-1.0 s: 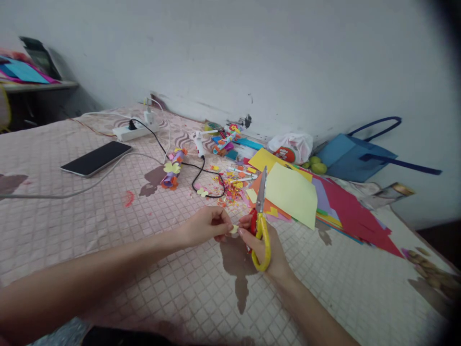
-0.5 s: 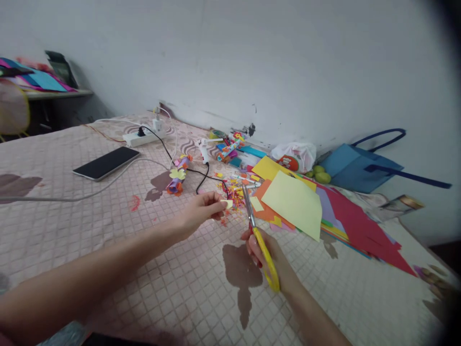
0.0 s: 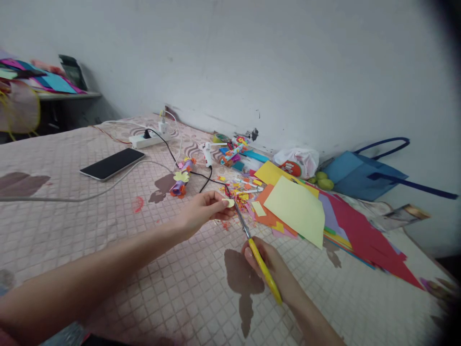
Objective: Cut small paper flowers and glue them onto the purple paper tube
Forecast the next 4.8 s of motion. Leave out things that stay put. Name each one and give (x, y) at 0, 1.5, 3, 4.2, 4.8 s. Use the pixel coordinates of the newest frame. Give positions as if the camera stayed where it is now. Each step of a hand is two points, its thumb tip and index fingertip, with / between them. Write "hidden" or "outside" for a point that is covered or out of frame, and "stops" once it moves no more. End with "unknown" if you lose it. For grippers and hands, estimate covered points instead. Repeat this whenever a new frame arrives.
left hand: (232, 203)/(225, 205) (231, 202)/(224, 205) (226, 197)/(223, 200) stops

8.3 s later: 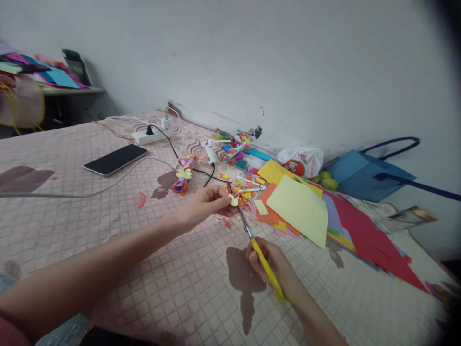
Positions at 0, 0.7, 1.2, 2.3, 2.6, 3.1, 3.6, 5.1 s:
scissors with yellow and red handles: (255, 245) (255, 245) (256, 246) (256, 246) (256, 245) (255, 245) (256, 245) (262, 236)
right hand: (244, 253)/(252, 261) (245, 252)/(253, 261) (245, 253)/(253, 260) (246, 254)/(253, 261) (248, 252)/(253, 258) (245, 252)/(253, 260) (246, 253)/(253, 260) (255, 239)/(261, 237)

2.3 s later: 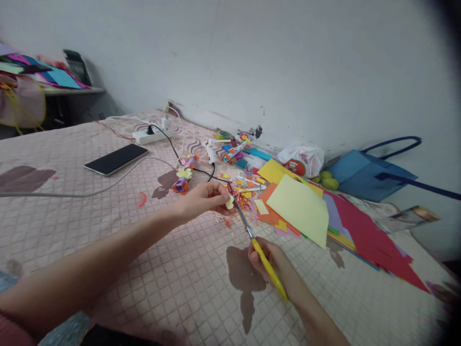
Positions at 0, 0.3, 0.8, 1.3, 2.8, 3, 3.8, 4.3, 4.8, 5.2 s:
scissors with yellow and red handles: (256, 245) (256, 244) (256, 244) (256, 244) (261, 236) (265, 236) (264, 229) (259, 227) (268, 228) (268, 228)
small pale yellow paper flower: (230, 203) (231, 200) (230, 199) (229, 200) (232, 205) (233, 205) (229, 197) (234, 209) (238, 218) (237, 217)
left hand: (233, 199)/(227, 201) (235, 202)/(230, 204) (233, 198)/(228, 201) (233, 200)/(227, 202) (234, 203)/(228, 205) (236, 204)/(229, 207) (232, 197)/(226, 199) (236, 207)/(231, 212) (239, 215)/(233, 218) (242, 225)/(235, 219)
right hand: (246, 253)/(253, 261) (249, 252)/(253, 258) (245, 252)/(253, 260) (246, 252)/(253, 260) (255, 238)/(262, 237) (255, 236)/(255, 240) (260, 235)/(265, 229) (259, 223)/(254, 222) (239, 213)/(242, 222) (242, 214)/(243, 224)

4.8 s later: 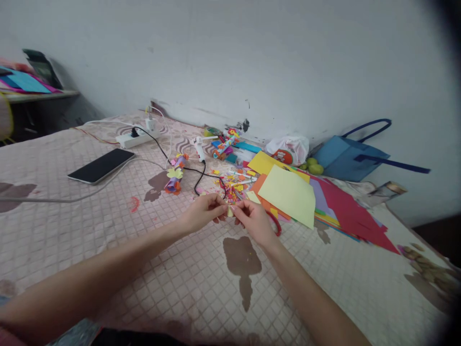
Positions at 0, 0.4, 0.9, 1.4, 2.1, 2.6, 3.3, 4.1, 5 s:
small pale yellow paper flower: (230, 210) (230, 210) (230, 207) (207, 175) (198, 192) (203, 203) (201, 196) (202, 195) (204, 198)
left hand: (231, 208)/(227, 211) (235, 216)/(228, 212) (231, 208)/(225, 212) (210, 176)/(204, 180) (198, 193)/(194, 197) (201, 204)/(196, 207) (200, 195)/(197, 200) (200, 197)/(200, 200) (187, 167)/(174, 157)
right hand: (232, 206)/(235, 215) (234, 207)/(236, 215) (234, 213)/(235, 213) (234, 206)/(234, 210) (208, 199)/(209, 196) (208, 196)/(209, 195) (205, 193)/(206, 196) (203, 193)/(206, 199) (206, 195)/(210, 201)

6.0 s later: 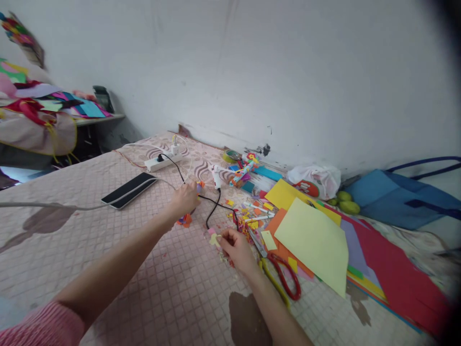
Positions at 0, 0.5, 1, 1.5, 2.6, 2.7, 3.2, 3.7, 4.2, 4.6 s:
small pale yellow paper flower: (215, 239) (215, 240) (214, 228) (205, 221) (190, 193) stops
decorated purple paper tube: (189, 205) (185, 211) (183, 220) stops
white hot glue gun: (217, 174) (217, 174) (217, 174) (217, 174) (217, 174) (217, 174) (218, 173) (227, 181) (225, 193) (222, 196)
left hand: (200, 200)/(197, 190) (195, 206)/(192, 193) (190, 208)/(190, 200) (184, 207)/(185, 204) (189, 194)/(188, 195) (189, 192)/(188, 194) (190, 191)/(188, 192) (188, 191)/(188, 192) stops
right hand: (217, 237)/(221, 243) (217, 236)/(221, 244) (217, 226)/(219, 231) (208, 218)/(211, 223) (219, 207)/(220, 211) (221, 198)/(222, 200) (211, 177)/(214, 178) (225, 189)/(228, 202) (223, 205)/(229, 223) (220, 207)/(227, 224)

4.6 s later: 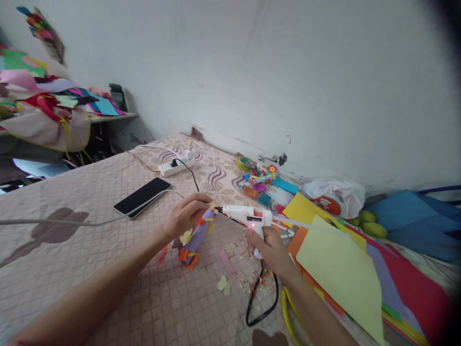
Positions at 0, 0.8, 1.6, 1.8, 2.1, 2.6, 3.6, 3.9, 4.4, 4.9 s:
small pale yellow paper flower: (213, 207) (214, 208) (208, 205) (210, 206) (212, 208) (211, 206) (214, 214) stops
small pale yellow paper flower: (224, 284) (224, 284) (224, 284) (224, 284) (224, 284) (224, 284) (224, 284) (224, 284) (227, 284) (229, 269)
white hot glue gun: (249, 217) (251, 218) (257, 219) (258, 220) (261, 223) (262, 225) (274, 226) (280, 231) (282, 232) (285, 231)
left hand: (207, 210)/(210, 210) (207, 211)/(211, 212) (208, 207)/(209, 209) (209, 210)/(205, 215) (208, 208)/(204, 213) (208, 210)/(202, 214) (219, 218)/(216, 219) (220, 283)/(226, 283) (220, 288)/(228, 286) (226, 267)/(231, 272)
right hand: (246, 229)/(252, 248) (247, 234)/(253, 250) (251, 232)/(257, 250) (254, 234)/(258, 252) (256, 237)/(259, 253) (256, 239)/(261, 256) (266, 234)/(266, 251) (270, 237)/(271, 257) (272, 239)/(271, 254) (274, 237)/(274, 251)

